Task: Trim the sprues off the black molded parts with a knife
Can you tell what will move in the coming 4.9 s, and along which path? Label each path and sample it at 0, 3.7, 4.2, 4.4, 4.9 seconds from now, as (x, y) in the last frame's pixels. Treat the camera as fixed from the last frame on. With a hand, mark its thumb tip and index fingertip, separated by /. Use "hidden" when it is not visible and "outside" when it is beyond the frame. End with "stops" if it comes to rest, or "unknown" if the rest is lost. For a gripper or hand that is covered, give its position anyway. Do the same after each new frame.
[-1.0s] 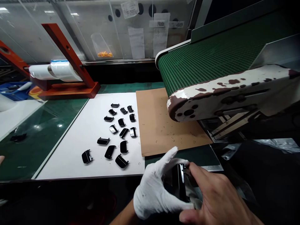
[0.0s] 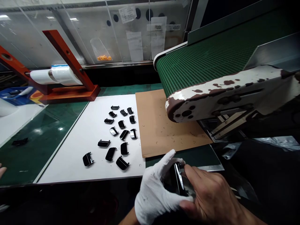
craft knife with a pale handle: (183, 171) hidden hidden hidden outside
glossy black molded part: (177, 179) hidden hidden hidden (101, 133)
glossy black molded part: hidden outside outside hidden (222, 197)
glossy black molded part: hidden outside outside hidden (265, 222)
left hand: (192, 204)/(174, 152) outside outside unknown

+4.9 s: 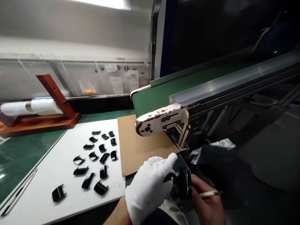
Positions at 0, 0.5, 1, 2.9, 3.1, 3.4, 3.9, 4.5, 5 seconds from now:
craft knife with a pale handle: (209, 194) (183, 182) (173, 171) hidden hidden (167, 181) (173, 184) (180, 188) (178, 179)
glossy black molded part: (168, 179) (154, 183) (147, 182) (140, 185) (142, 184) (143, 193) outside (136, 174) (136, 159)
glossy black molded part: (185, 183) (169, 179) (166, 173) (156, 177) (160, 173) (158, 183) (154, 219) (171, 185) (161, 186)
curved black plastic sprue: (175, 182) (161, 180) (157, 175) (148, 179) (151, 177) (151, 187) (158, 191) (165, 196) (170, 183)
left hand: (166, 179)/(175, 159) (155, 188)/(159, 162) (154, 204)/(140, 160) (154, 199)/(139, 168) (154, 194)/(146, 168) (155, 201)/(155, 185) outside (142, 181)/(141, 163) (140, 175)/(135, 157)
right hand: (187, 183)/(180, 178) (164, 182)/(166, 182) (158, 177)/(157, 180) unknown

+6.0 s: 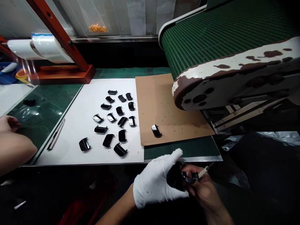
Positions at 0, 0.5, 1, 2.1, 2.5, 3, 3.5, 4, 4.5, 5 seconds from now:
craft knife with a pale handle: (203, 173) (203, 168) (193, 186) outside (204, 175) (186, 174) (182, 171) (180, 170) (179, 173) (178, 176)
glossy black molded part: (175, 177) (168, 169) (167, 191) (173, 178) (172, 176) (170, 186) (170, 184) (169, 181) (169, 178) (169, 177)
curved black plastic sprue: (189, 178) (179, 165) (176, 187) hidden hidden hidden hidden hidden hidden hidden
left hand: (189, 198)/(185, 150) (175, 175)/(174, 148) (176, 201)/(171, 171) (184, 193)/(182, 158) (192, 200)/(179, 151) (193, 217)/(179, 157) (189, 210)/(180, 157) (187, 205)/(177, 155) (186, 203)/(176, 155) (187, 197)/(174, 153)
right hand: (185, 174)/(181, 180) (183, 165)/(180, 162) (177, 180)/(174, 187) outside (208, 177)/(191, 168) (171, 224)/(182, 184) outside/(176, 175) (179, 221)/(177, 172) (178, 213)/(179, 178) (177, 207)/(181, 185)

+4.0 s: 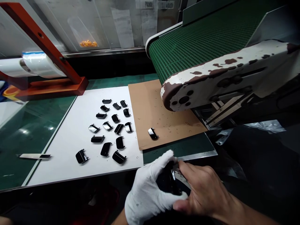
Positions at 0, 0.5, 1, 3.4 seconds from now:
craft knife with a pale handle: (177, 167) (177, 170) (176, 173) hidden
glossy black molded part: (168, 179) (168, 177) (168, 176) (108, 162)
left hand: (186, 199)/(173, 154) (186, 198)/(172, 153) (186, 192)/(171, 152) outside/(24, 170)
right hand: (178, 212)/(175, 170) (177, 206)/(178, 176) (176, 201)/(180, 182) unknown

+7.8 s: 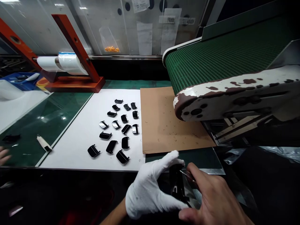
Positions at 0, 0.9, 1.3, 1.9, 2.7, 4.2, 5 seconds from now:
craft knife with a pale handle: (187, 175) (182, 173) (180, 176) (180, 173) (179, 173) (178, 174) (185, 184)
glossy black molded part: (177, 182) (175, 180) (173, 177) (172, 178) (170, 180) (169, 178) (168, 176)
left hand: (190, 220)/(177, 153) (190, 208)/(175, 156) (185, 200)/(172, 153) (184, 206)/(170, 152) (184, 211)/(175, 158) (181, 203)/(172, 155) (181, 208)/(167, 151)
right hand: (183, 219)/(184, 178) (180, 209)/(179, 179) (179, 200)/(179, 176) (176, 202)/(177, 179) (169, 205)/(177, 173) (174, 203)/(178, 180) (172, 208)/(179, 193)

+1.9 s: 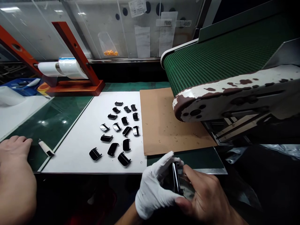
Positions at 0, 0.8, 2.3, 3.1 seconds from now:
craft knife with a pale handle: (182, 173) (181, 173) (180, 174) (187, 185)
left hand: (187, 206)/(172, 153) (187, 211)/(177, 159) (183, 204)/(173, 156) (184, 208)/(168, 152)
right hand: (178, 203)/(179, 179) (172, 205)/(179, 173) (177, 204)/(181, 180) (175, 208)/(181, 193)

